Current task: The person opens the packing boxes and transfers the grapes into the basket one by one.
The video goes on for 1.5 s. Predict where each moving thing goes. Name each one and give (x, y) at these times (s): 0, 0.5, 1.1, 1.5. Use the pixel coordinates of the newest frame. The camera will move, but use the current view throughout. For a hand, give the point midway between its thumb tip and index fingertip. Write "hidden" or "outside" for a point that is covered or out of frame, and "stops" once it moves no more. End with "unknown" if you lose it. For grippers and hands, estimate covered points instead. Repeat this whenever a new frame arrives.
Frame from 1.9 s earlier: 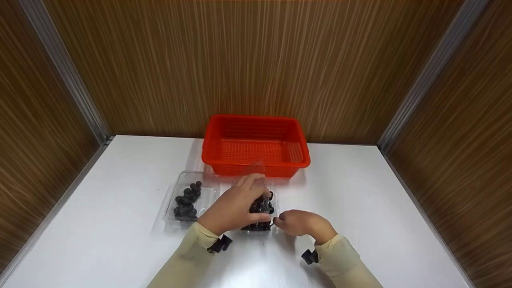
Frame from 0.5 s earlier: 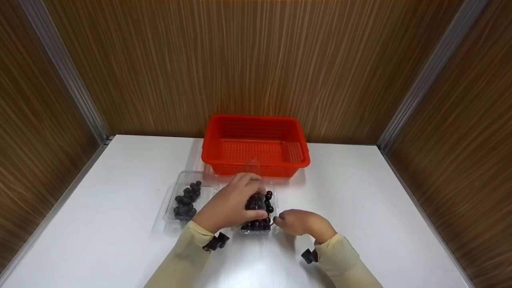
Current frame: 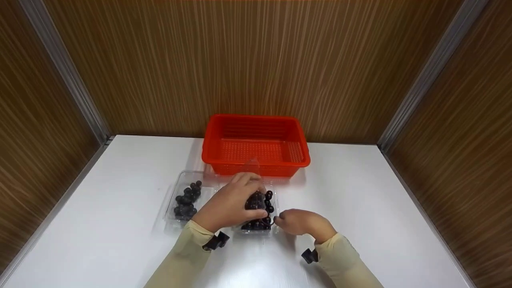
left hand: (270, 201) (265, 197) (254, 192) (240, 190)

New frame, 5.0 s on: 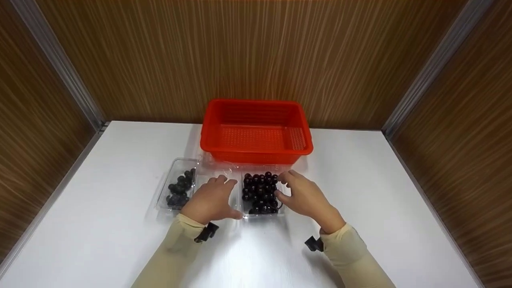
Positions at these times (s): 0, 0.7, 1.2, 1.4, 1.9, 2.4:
right hand: (282, 186) (268, 193) (271, 199) stops

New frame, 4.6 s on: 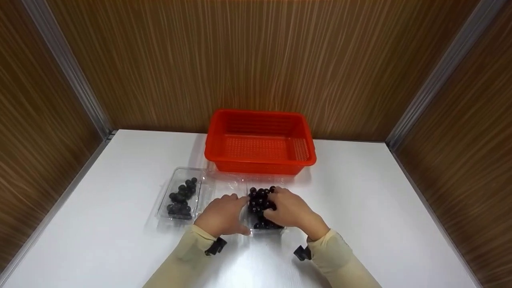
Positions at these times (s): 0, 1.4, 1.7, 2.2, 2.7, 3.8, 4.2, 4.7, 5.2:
right hand: (274, 207) (276, 208) (275, 208) (275, 208) (275, 209) (276, 207) (278, 204) (278, 202) (280, 198)

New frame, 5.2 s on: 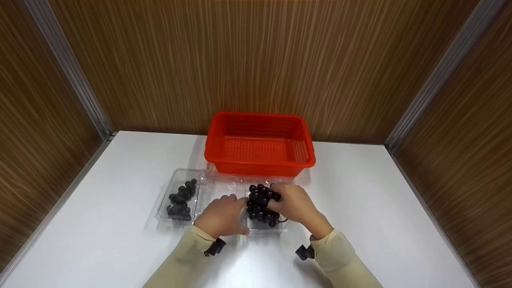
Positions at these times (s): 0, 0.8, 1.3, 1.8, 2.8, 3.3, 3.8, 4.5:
left hand: (252, 218) (252, 213) (251, 210) (251, 208) (251, 207) (251, 207) (251, 207) (249, 199)

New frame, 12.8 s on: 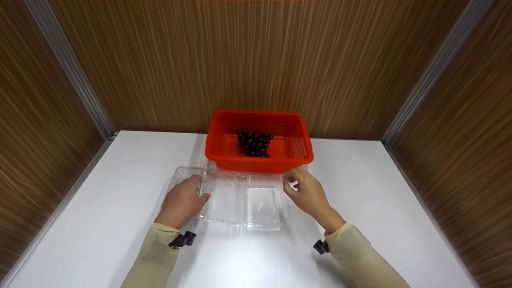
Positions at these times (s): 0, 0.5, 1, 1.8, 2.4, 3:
clear plastic clamshell box: (242, 202) (247, 203) (264, 202) (287, 202) (279, 203) (279, 203)
left hand: (209, 184) (212, 185) (233, 191) (253, 199) (195, 177) (199, 183)

